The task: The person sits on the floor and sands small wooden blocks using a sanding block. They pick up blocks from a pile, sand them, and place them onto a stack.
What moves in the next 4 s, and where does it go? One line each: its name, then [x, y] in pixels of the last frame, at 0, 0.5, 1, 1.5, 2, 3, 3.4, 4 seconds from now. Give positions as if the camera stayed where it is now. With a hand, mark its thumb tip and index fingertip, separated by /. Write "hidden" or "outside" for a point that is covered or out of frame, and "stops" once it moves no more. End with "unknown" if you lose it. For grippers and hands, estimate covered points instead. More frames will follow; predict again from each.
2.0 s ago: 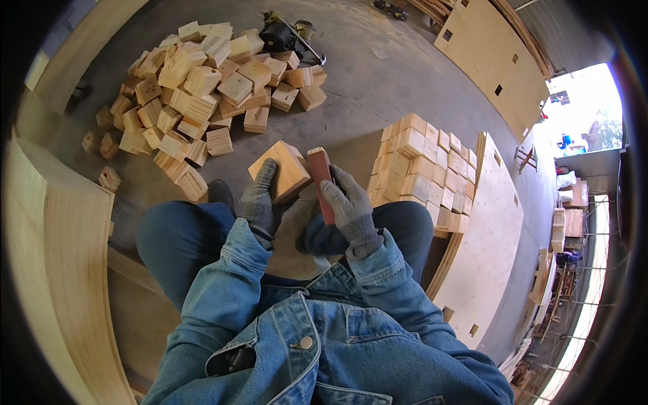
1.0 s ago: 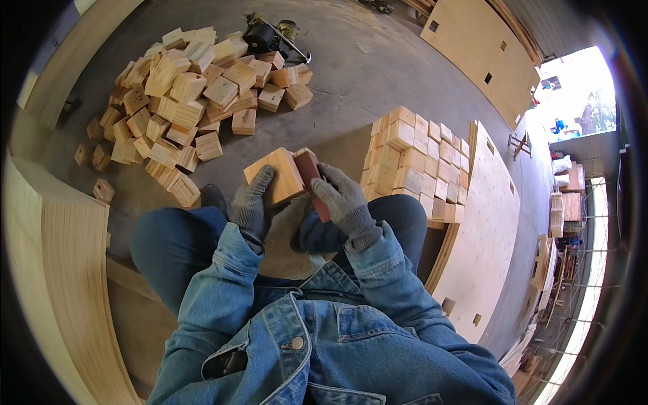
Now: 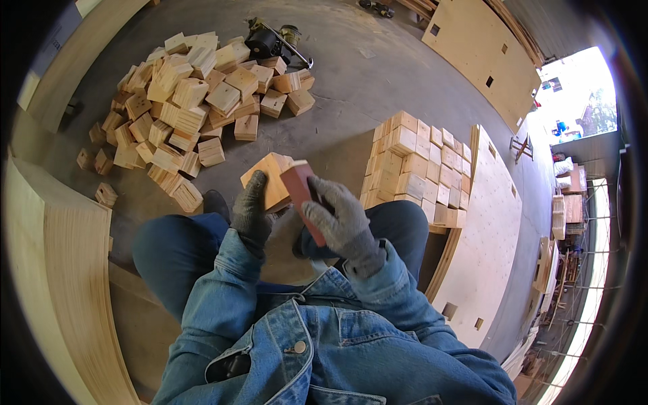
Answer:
square wooden block: [269, 181] [278, 184] [285, 188] [286, 188] [277, 188] [280, 186] [286, 194] [272, 187]
reddish-brown sanding block: [306, 200] [315, 179] [317, 159] [310, 161] [307, 184] [329, 164] [318, 153] [331, 193]
left hand: [257, 175]/[274, 167] [267, 178]/[277, 175] [274, 178]/[283, 175] [279, 183]/[282, 178] [276, 181]/[270, 173] [269, 180]/[278, 170] [266, 186]/[288, 176] [228, 179]/[271, 166]
right hand: [308, 204]/[316, 177] [314, 184]/[324, 162] [319, 164]/[331, 146] [311, 167]/[321, 146] [305, 190]/[316, 165] [326, 167]/[336, 148] [318, 157]/[330, 137] [332, 192]/[336, 180]

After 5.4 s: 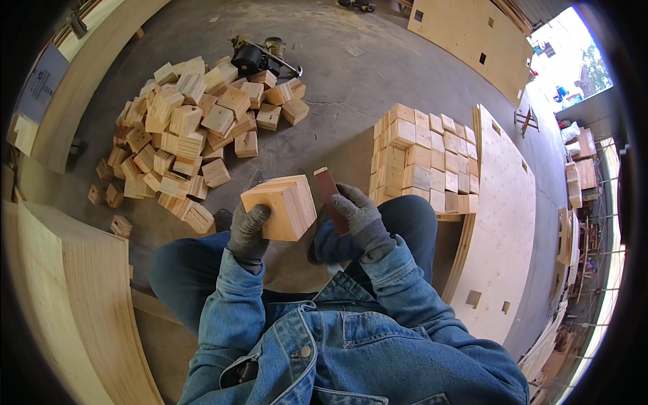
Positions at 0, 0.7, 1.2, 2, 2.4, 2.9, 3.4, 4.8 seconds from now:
square wooden block: [279, 208] [283, 204] [267, 200] [245, 211] [248, 212] [258, 206] [267, 208] [378, 136]
reddish-brown sanding block: [332, 199] [338, 197] [398, 166] [431, 198] stops
left hand: [260, 210]/[267, 183] [288, 207]/[271, 181] [264, 195]/[255, 185] [246, 220]/[236, 200] [250, 224]/[235, 200] [263, 216]/[246, 195] [259, 202]/[257, 194] [237, 198]/[243, 188]
right hand: [335, 199]/[334, 189] [340, 196]/[341, 186] [407, 165]/[407, 154] [426, 201]/[436, 200] [420, 196]/[434, 194] [437, 169]/[440, 162] [304, 209]/[309, 180] [386, 146]/[379, 140]

